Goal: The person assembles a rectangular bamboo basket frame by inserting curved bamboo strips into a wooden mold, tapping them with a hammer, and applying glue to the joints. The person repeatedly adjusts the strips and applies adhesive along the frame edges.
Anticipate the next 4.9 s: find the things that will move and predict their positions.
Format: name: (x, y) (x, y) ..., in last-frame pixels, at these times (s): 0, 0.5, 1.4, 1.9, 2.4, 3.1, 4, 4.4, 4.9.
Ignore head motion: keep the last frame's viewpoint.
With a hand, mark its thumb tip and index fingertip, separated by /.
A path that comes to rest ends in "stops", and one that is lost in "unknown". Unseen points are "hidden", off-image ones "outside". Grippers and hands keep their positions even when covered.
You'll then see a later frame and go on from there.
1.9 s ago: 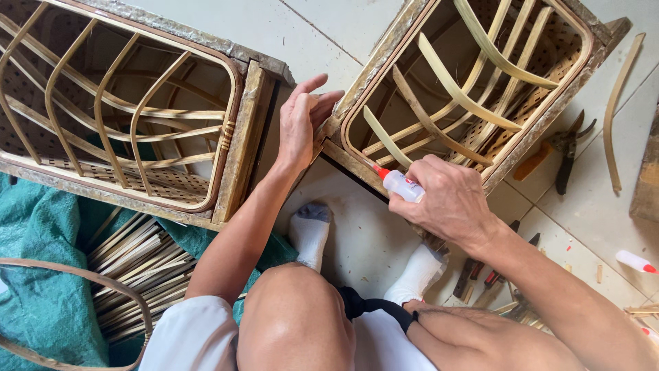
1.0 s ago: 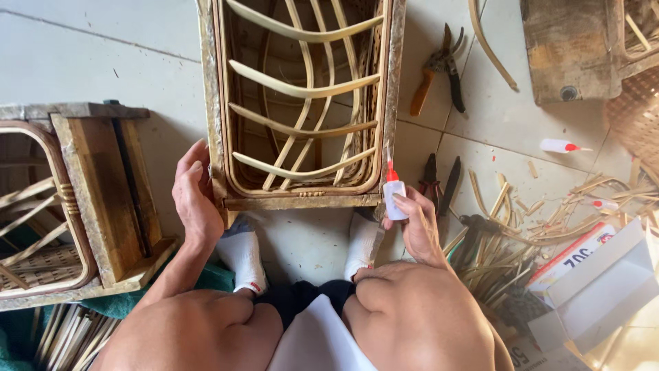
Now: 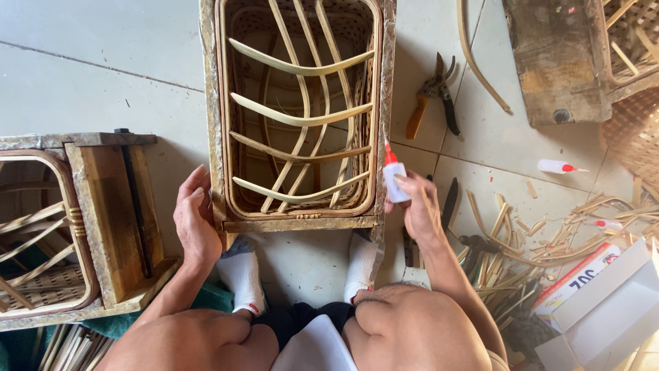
small glue bottle with red nozzle: (395, 178) (388, 144) (391, 97) (390, 69) (386, 19) outside outside outside outside
wooden mold with bamboo basket: (300, 108) (299, 105) (301, 104) (300, 104) (301, 104) (300, 105) (292, 102) (289, 103) (277, 104)
left hand: (195, 194)/(202, 167) (194, 194)/(202, 168) (197, 195)/(203, 169) (197, 196)/(203, 171) (202, 196)/(206, 171) (206, 197)/(206, 171) (207, 197)/(205, 170) (214, 194)/(200, 168) (233, 192)/(198, 161)
right hand: (400, 177)/(387, 173) (396, 139)/(385, 153) (398, 91)/(387, 107) (395, 61)/(386, 80) (382, 41)/(393, 19) (361, 1)/outside outside outside outside

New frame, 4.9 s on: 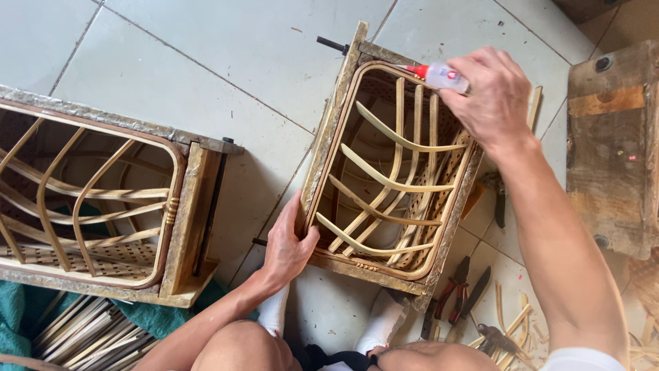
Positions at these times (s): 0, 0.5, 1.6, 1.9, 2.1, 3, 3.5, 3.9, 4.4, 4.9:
small glue bottle with red nozzle: (445, 76) (390, 65) (356, 81) (350, 84) (350, 84) (329, 116) (301, 151) (305, 165) (331, 245) (333, 245)
wooden mold with bamboo basket: (389, 172) (380, 151) (378, 149) (376, 150) (377, 150) (373, 144) (368, 140) (365, 144) stops
left hand: (315, 226)/(298, 187) (293, 199)/(283, 158) (297, 197)/(282, 156) (296, 198)/(280, 155) (296, 197)/(281, 155) (270, 199)/(268, 179) (260, 195)/(263, 183) (256, 196)/(260, 184) stops
right hand: (441, 86)/(450, 76) (397, 63)/(397, 50) (372, 66)/(359, 64) (366, 69)/(353, 67) (365, 70)/(354, 67) (343, 105)/(331, 98) (314, 142)/(300, 135) (317, 163)/(309, 148) (327, 255)/(339, 239) (331, 254)/(342, 239)

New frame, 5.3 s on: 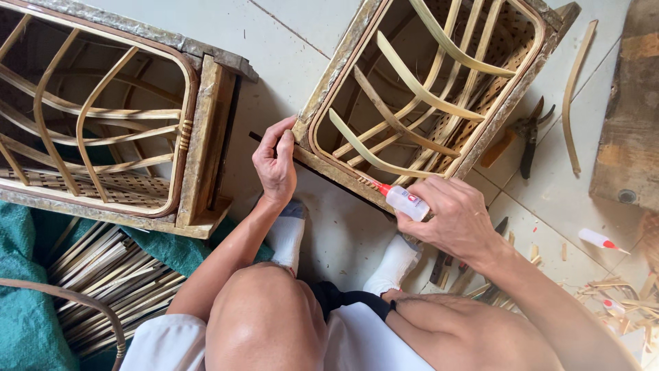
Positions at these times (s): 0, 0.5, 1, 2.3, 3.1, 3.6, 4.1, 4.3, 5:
small glue bottle with red nozzle: (406, 202) (435, 219) (434, 220) (477, 230) (486, 228) (482, 231) (481, 213) (482, 213) (506, 197)
wooden mold with bamboo basket: (424, 80) (424, 90) (426, 93) (428, 95) (425, 97) (440, 104) (441, 107) stops
left hand: (286, 133)/(293, 120) (286, 133)/(295, 121) (288, 132)/(297, 119) (291, 129)/(296, 117) (293, 127)/(297, 116) (332, 168)/(317, 136) (336, 177)/(322, 143) (336, 177)/(323, 143) (334, 168)/(325, 145)
right hand: (403, 210)/(413, 196) (430, 226)/(441, 212) (430, 228)/(440, 213) (470, 245)/(480, 219) (495, 239)/(497, 217) (491, 234)/(476, 228) (493, 218)/(475, 217) (493, 216)/(474, 216) (514, 203)/(498, 193)

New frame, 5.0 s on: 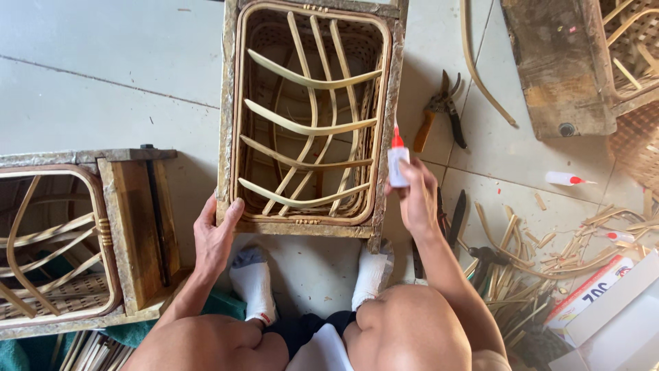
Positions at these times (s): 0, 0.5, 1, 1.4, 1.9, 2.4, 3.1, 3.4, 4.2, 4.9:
small glue bottle with red nozzle: (398, 164) (393, 137) (392, 142) (395, 121) (351, 141) (235, 87) (228, 61) (234, 29) (422, 209) (401, 199)
wooden mold with bamboo basket: (312, 114) (308, 114) (309, 115) (313, 113) (316, 101) (309, 100) (311, 102) (308, 107) (311, 136) (310, 129)
left hand: (238, 205)/(230, 187) (235, 204)/(225, 186) (235, 203)/(223, 185) (233, 203)/(224, 185) (218, 199)/(219, 184) (214, 199)/(214, 186) (216, 199)/(214, 185) (218, 200)/(216, 187) (250, 247)/(211, 215) (130, 305)/(83, 311)
right hand: (403, 167)/(393, 163) (404, 133)/(388, 143) (403, 138)/(390, 143) (401, 123)/(393, 128) (349, 151)/(352, 121) (243, 78)/(220, 68) (224, 40)/(216, 39) (238, 7)/(231, 7) (410, 212)/(424, 202) (405, 229)/(397, 223)

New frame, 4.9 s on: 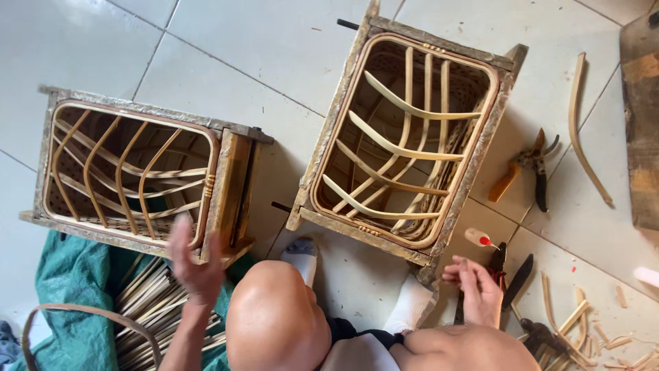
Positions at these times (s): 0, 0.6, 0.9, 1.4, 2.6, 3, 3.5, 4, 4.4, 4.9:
wooden mold with bamboo basket: (404, 141) (404, 141) (404, 141) (404, 141) (367, 103) (359, 87) (301, 124) (284, 133) (284, 139) (297, 140)
wooden mold with bamboo basket: (134, 175) (146, 178) (148, 153) (159, 34) (196, 11) stops
left hand: (214, 235)/(188, 222) (141, 225)/(122, 232) (150, 194)/(121, 200) (171, 43)/(145, 53) (242, 114)/(229, 106) (288, 153)/(274, 143) (216, 174)/(221, 166) (200, 190)/(206, 181) (210, 203)/(187, 184) (320, 223)/(320, 200)
right hand: (464, 268)/(456, 261) (472, 262)/(458, 254) (487, 276)/(471, 267) (489, 300)/(467, 287) (389, 234)/(378, 215) (502, 95)/(491, 97) (420, 193)/(420, 178) (420, 221)/(417, 210) (452, 261)/(475, 258) (509, 318)/(517, 315)

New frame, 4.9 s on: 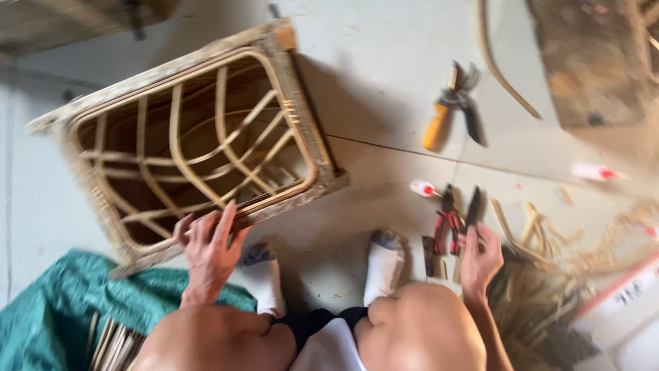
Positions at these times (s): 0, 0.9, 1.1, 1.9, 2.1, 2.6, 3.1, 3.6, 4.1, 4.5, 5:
wooden mold with bamboo basket: (191, 153) (87, 188) (82, 192) (128, 238) (100, 248) (104, 228) (99, 233) (105, 242) (101, 244) (102, 256) (98, 255)
dark metal hammer: (509, 273) (509, 273) (509, 273) (479, 286) (479, 272) (471, 220) (86, 289) (57, 295) (64, 268) (77, 271) (85, 267)
left hand: (250, 226)/(234, 204) (156, 270)/(131, 247) (213, 246)/(176, 230) (191, 276)/(164, 267) (186, 287)/(158, 281) (187, 306)/(154, 302) (186, 310)/(156, 305) (190, 312)/(162, 311) (188, 312)/(156, 307) (199, 293)/(168, 289) (200, 295)/(176, 288)
right hand: (472, 229)/(478, 224) (399, 237)/(415, 225) (401, 237)/(415, 227) (477, 259)/(488, 259) (473, 254)/(481, 259) (464, 219)/(477, 219) (173, 260)/(192, 253) (152, 270)/(170, 257) (160, 251)/(170, 232) (165, 241)/(177, 234) (165, 235)/(194, 228)

